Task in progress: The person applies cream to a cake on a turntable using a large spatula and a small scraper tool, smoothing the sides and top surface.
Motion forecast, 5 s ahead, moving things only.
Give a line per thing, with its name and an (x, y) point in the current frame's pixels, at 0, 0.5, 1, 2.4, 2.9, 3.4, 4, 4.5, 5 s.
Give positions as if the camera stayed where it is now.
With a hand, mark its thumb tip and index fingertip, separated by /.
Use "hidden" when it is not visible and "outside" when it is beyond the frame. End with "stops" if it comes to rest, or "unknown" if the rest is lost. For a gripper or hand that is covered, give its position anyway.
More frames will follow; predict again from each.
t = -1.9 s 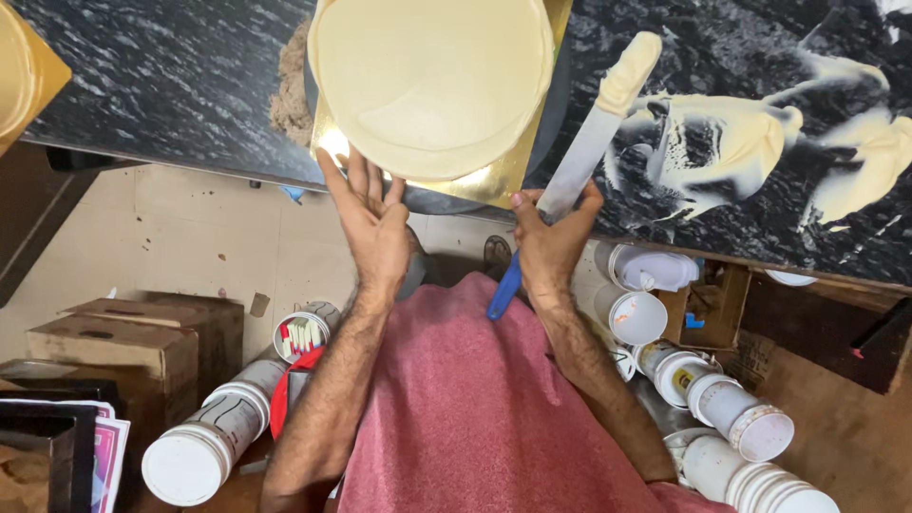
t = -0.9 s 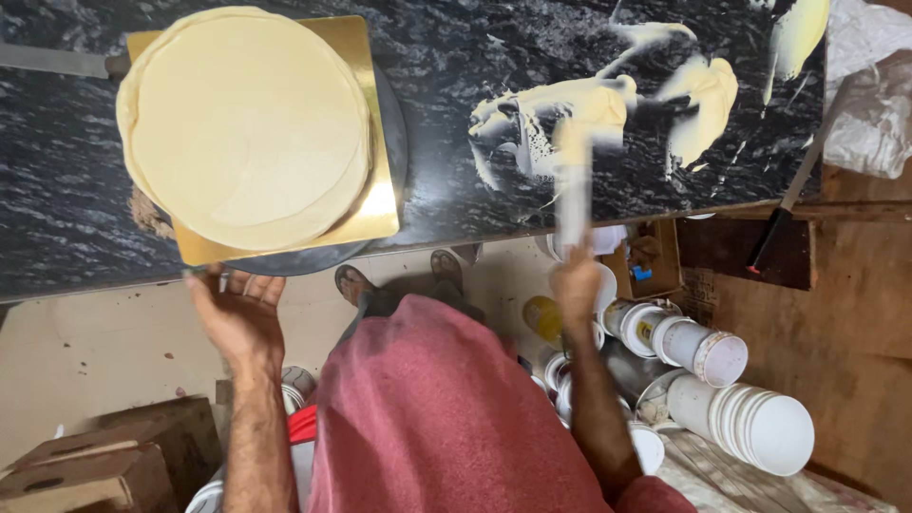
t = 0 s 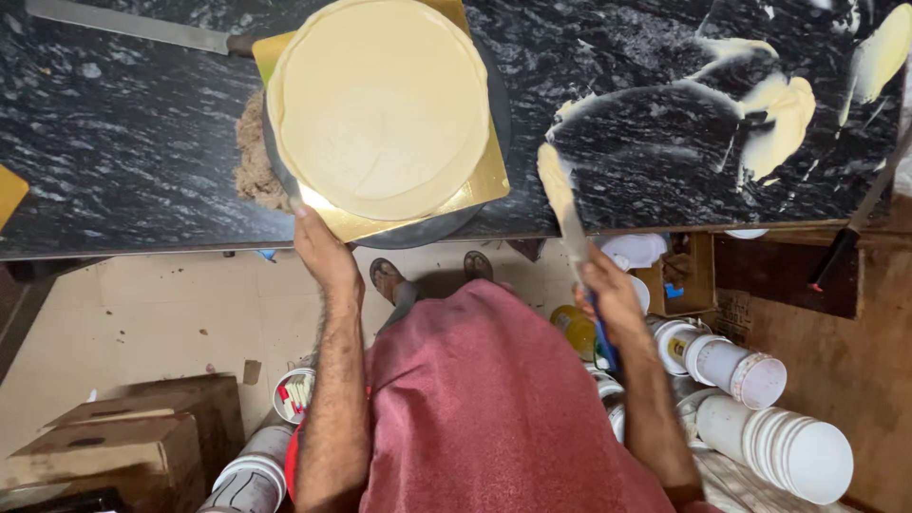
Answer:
blue-handled metal icing spatula: (576, 245) (616, 222) (676, 224) (388, 200) (407, 180) (413, 275) (857, 216) (784, 196) (851, 189)
cream-frosted cake on gold board: (379, 111) (370, 110) (349, 115) (413, 169) (384, 177) (422, 192) (469, 154) (427, 119) (388, 111)
dark round cake turntable: (388, 134) (392, 133) (383, 138) (388, 175) (370, 177) (403, 195) (442, 176) (434, 140) (414, 135)
left hand: (297, 214)/(322, 199) (287, 204)/(312, 196) (289, 201)/(292, 171) (393, 216)/(402, 203) (378, 207)/(387, 204) (379, 183)/(398, 186) (362, 153)/(351, 143) (311, 157)/(327, 158) (306, 173)/(327, 162)
right hand: (591, 266)/(592, 240) (600, 274)/(620, 227) (672, 269)/(680, 234) (417, 218)/(380, 201) (429, 198)/(399, 185) (433, 294)/(402, 262) (838, 279)/(834, 248) (755, 263)/(780, 224) (824, 233)/(842, 214)

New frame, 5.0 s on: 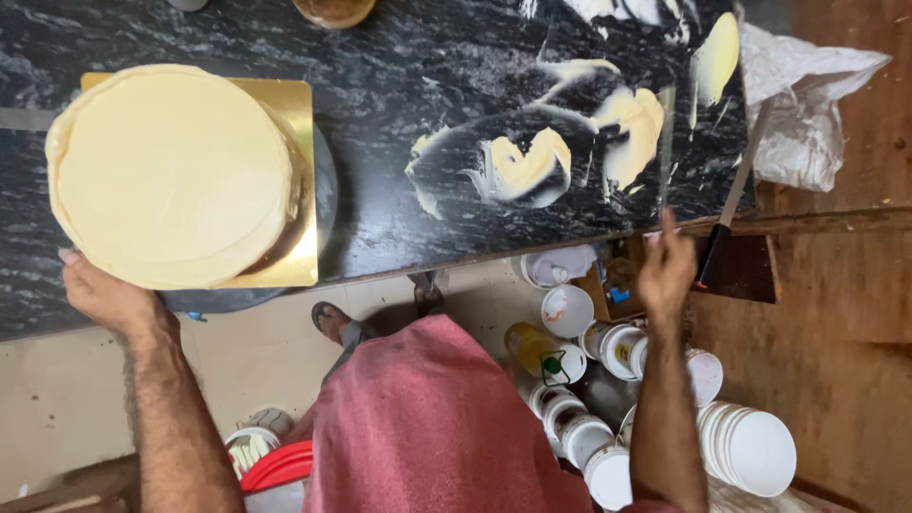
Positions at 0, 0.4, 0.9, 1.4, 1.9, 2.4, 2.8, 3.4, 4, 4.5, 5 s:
blue-handled metal icing spatula: (665, 192) (569, 224) (542, 230) (598, 222) (489, 253) (500, 238) (476, 259) (571, 218) (547, 260) (346, 125) (242, 221)
cream-frosted cake on gold board: (177, 177) (179, 181) (192, 176) (199, 171) (244, 170) (272, 174) (258, 130) (152, 252) (232, 184) (249, 193) (265, 191)
dark round cake turntable: (217, 197) (218, 201) (222, 194) (223, 194) (251, 193) (273, 202) (271, 162) (167, 265) (226, 221) (258, 188) (285, 182)
left hand: (70, 258)/(106, 240) (66, 260)/(105, 244) (69, 247)/(104, 239) (61, 236)/(102, 234) (105, 245)/(65, 232) (111, 239)/(129, 239) (152, 236)/(137, 218) (75, 355)/(104, 307) (204, 294)/(219, 281) (283, 293)/(279, 266) (299, 281)/(301, 263)
right hand: (651, 237)/(665, 216) (579, 268)/(579, 237) (544, 277)/(541, 239) (590, 251)/(612, 225) (502, 277)/(499, 254) (486, 290)/(494, 253) (484, 293)/(480, 284) (587, 254)/(579, 225) (565, 312)/(557, 274) (361, 173)/(354, 89) (253, 247)/(216, 197)

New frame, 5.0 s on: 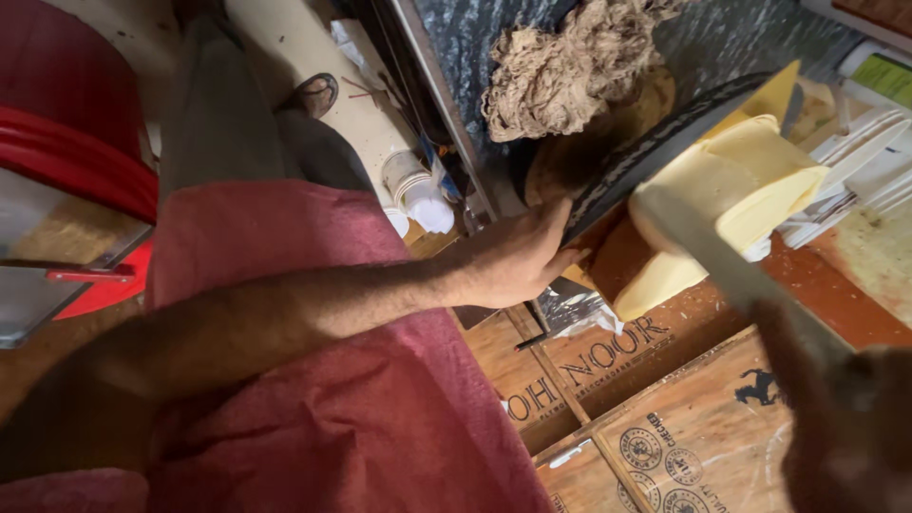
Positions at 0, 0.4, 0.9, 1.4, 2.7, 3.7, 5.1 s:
blue-handled metal icing spatula: (748, 289) (813, 211) (802, 236) (649, 329) (589, 320) (587, 293) (817, 388)
cream-frosted cake on gold board: (705, 211) (700, 205) (712, 207) (697, 182) (677, 81) (685, 95) (677, 196)
dark round cake turntable: (656, 157) (654, 155) (671, 146) (652, 132) (638, 121) (651, 120) (623, 171)
left hand: (573, 254)/(561, 214) (572, 251)/(566, 204) (591, 224)/(591, 164) (628, 127)/(623, 94) (559, 283)/(608, 267) (588, 243)/(587, 214) (597, 162)/(590, 117)
right hand: (747, 335)/(792, 277) (729, 324)/(773, 275) (721, 326)/(760, 288) (686, 361)/(718, 339) (581, 324)/(595, 316) (575, 302)/(590, 288) (791, 435)/(814, 399)

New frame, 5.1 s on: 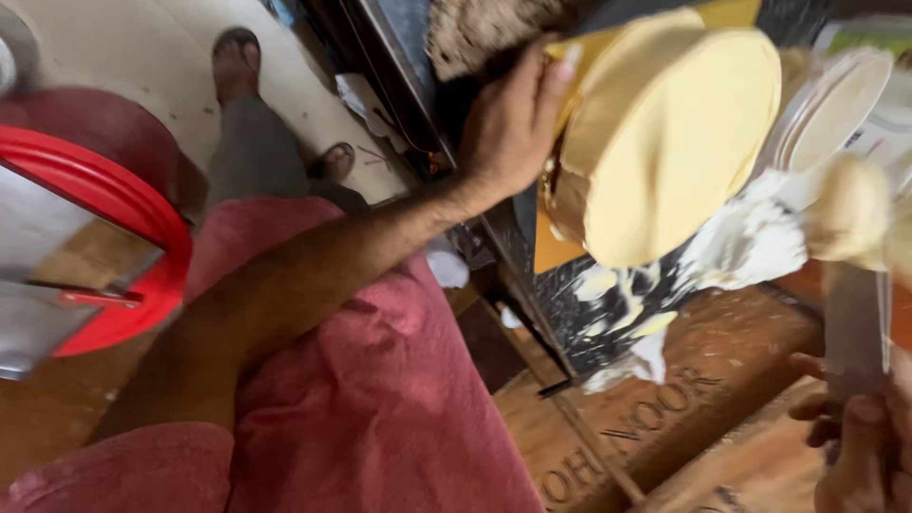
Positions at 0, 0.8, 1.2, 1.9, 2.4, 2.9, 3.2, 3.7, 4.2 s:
blue-handled metal icing spatula: (856, 335) (658, 185) (608, 187) (612, 367) (635, 346) (611, 316) (560, 259) (590, 298) (608, 310)
cream-frosted cake on gold board: (663, 140) (632, 166) (619, 172) (646, 203) (598, 113) (598, 26) (601, 33) (610, 70) (592, 62)
dark round cake turntable: (606, 121) (590, 132) (578, 144) (604, 160) (574, 130) (584, 71) (583, 73) (583, 94) (568, 90)
left hand: (554, 65)/(553, 40) (582, 71)/(593, 67) (587, 64)/(591, 76) (693, 45)/(666, 52) (559, 62)/(547, 50) (570, 53)/(575, 20) (557, 39)/(558, 15) (566, 28)/(561, 10) outside
right hand: (834, 403)/(855, 350) (711, 232)/(682, 187) (669, 217)/(641, 174) (675, 353)/(669, 321) (601, 373)/(608, 364) (582, 327)/(600, 321) (538, 291)/(566, 279) (545, 319)/(578, 308) (587, 344)/(595, 317)

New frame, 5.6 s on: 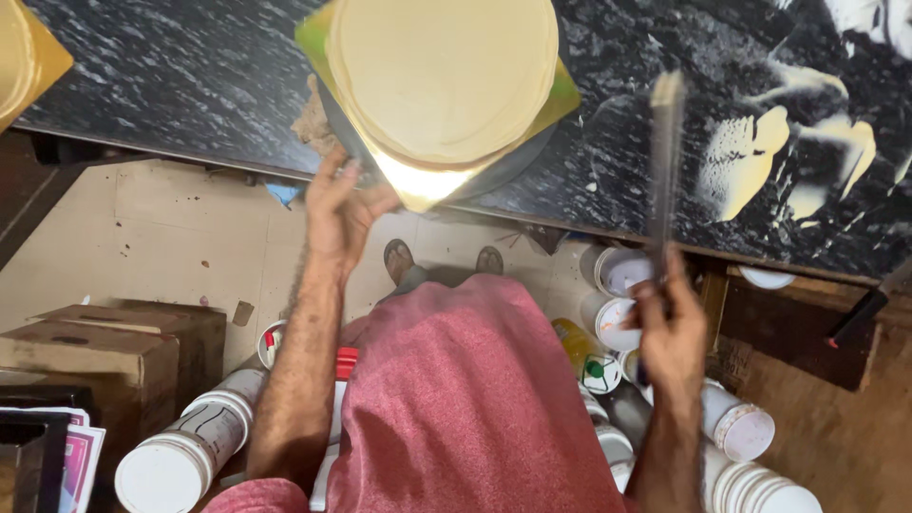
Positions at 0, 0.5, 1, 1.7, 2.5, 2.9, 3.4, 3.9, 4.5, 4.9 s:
blue-handled metal icing spatula: (661, 228) (593, 231) (533, 220) (533, 230) (646, 171) (592, 85) (490, 117) (479, 137) (485, 128) (523, 128)
cream-frosted cake on gold board: (442, 60) (430, 54) (411, 55) (425, 67) (441, 50) (453, 54) (455, 61) (464, 57) (466, 54) (474, 48)
dark round cake turntable: (439, 91) (437, 88) (418, 86) (435, 97) (433, 79) (446, 81) (444, 91) (453, 86) stops
left hand: (356, 172)/(362, 145) (293, 77)/(328, 94) (354, 171)/(380, 164) (466, 267)/(472, 209) (437, 234)/(437, 191) (392, 209)/(379, 162) (423, 232)/(407, 182) (438, 233)/(420, 183) (431, 227)/(417, 175) (433, 232)/(427, 178)
right hand: (632, 294)/(648, 253) (582, 287)/(603, 247) (528, 270)/(537, 227) (521, 276)/(534, 232) (633, 260)/(651, 204) (600, 155)/(607, 110) (527, 189)/(518, 148) (525, 197)/(516, 157) (529, 197)/(524, 151) (549, 208)/(544, 163)

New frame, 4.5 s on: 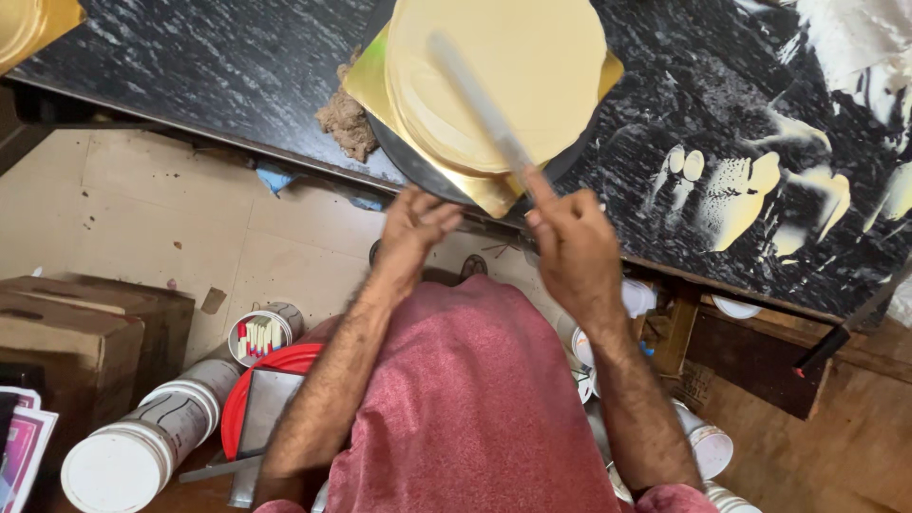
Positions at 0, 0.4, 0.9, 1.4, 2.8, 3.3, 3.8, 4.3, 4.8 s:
blue-handled metal icing spatula: (509, 143) (543, 147) (551, 151) (559, 146) (598, 138) (588, 144) (553, 155) (544, 157) (532, 159)
left hand: (437, 231)/(428, 178) (439, 236)/(438, 183) (420, 229)/(414, 173) (423, 238)/(418, 178) (355, 157)/(413, 157) (325, 56)/(375, 66) (475, 250)/(471, 210) (469, 291)/(476, 219) (483, 291)/(494, 230)
right hand: (542, 215)/(544, 170) (558, 227)/(560, 184) (564, 230)/(567, 186) (569, 222)/(571, 178) (595, 216)/(602, 176) (590, 220)/(594, 178) (567, 233)/(567, 188) (558, 236)/(559, 189) (549, 235)/(549, 191)

